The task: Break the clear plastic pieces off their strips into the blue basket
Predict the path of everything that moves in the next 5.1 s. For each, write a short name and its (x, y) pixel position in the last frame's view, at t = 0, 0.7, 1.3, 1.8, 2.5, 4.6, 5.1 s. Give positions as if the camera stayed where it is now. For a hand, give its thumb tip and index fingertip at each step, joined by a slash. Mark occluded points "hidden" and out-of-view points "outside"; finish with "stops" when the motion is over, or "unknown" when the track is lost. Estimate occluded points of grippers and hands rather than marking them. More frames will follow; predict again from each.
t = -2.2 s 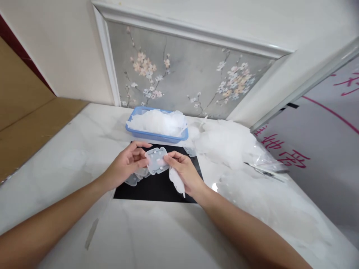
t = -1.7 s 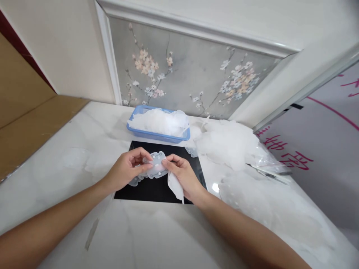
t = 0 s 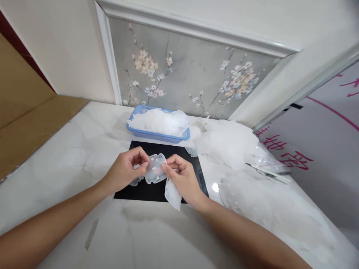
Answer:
left hand: (147, 164)/(147, 165) (150, 164)/(146, 166) (155, 166)/(148, 163) (151, 156)/(149, 160) (150, 165)/(148, 168) unknown
right hand: (160, 164)/(164, 169) (159, 165)/(163, 169) (160, 162)/(164, 167) (161, 162)/(165, 167) (162, 162)/(165, 168) (138, 171)/(135, 160) (162, 165)/(164, 159)

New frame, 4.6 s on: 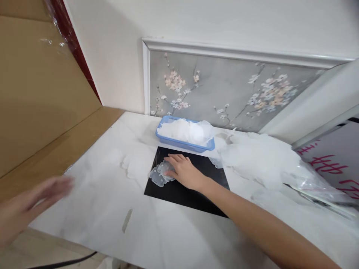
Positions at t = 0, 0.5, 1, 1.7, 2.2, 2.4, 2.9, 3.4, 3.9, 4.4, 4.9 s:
clear plastic piece: hidden (192, 166) (204, 159) (207, 162) (209, 163) (219, 173) (219, 185) (218, 183) (209, 182) (210, 183) (208, 188)
clear plastic piece: hidden (182, 173) (182, 173) (185, 173) (186, 168) (188, 168) (198, 171) (197, 167) hidden hidden hidden
clear plastic piece: hidden (135, 160) (167, 161) (173, 151) (173, 151) (173, 151) (173, 159) (173, 160) (186, 167) (188, 168) (188, 169)
right hand: (165, 170)/(163, 161) (188, 168)/(191, 163) (210, 170)/(209, 152) (211, 158)/(207, 163) (215, 159)/(212, 159) (212, 162)/(211, 164) (207, 165)/(205, 170) (209, 162)/(203, 164) (199, 174)/(201, 169) (198, 176)/(202, 157) (199, 176)/(195, 178)

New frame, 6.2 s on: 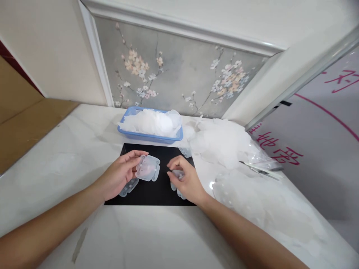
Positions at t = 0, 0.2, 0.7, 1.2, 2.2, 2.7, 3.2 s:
clear plastic piece: (178, 185) (174, 180) (185, 189) (187, 185) (183, 188) (185, 187) (182, 186)
clear plastic piece: (148, 168) (150, 170) (161, 168) (169, 170) hidden hidden hidden
clear plastic piece: (128, 186) (128, 186) (127, 185) (144, 169) (165, 167) stops
strip of clear plastic pieces: hidden hidden (60, 164) (60, 164) hidden hidden (107, 155)
left hand: (145, 156)/(147, 154) (146, 157)/(150, 156) (128, 177)/(141, 174) (145, 157)/(138, 162) (108, 145)/(109, 143) unknown
right hand: (170, 172)/(172, 172) (165, 177)/(157, 167) (169, 164)/(168, 170) (174, 159)/(179, 170) (169, 164)/(168, 165) (171, 161)/(168, 163) (172, 159)/(174, 167)

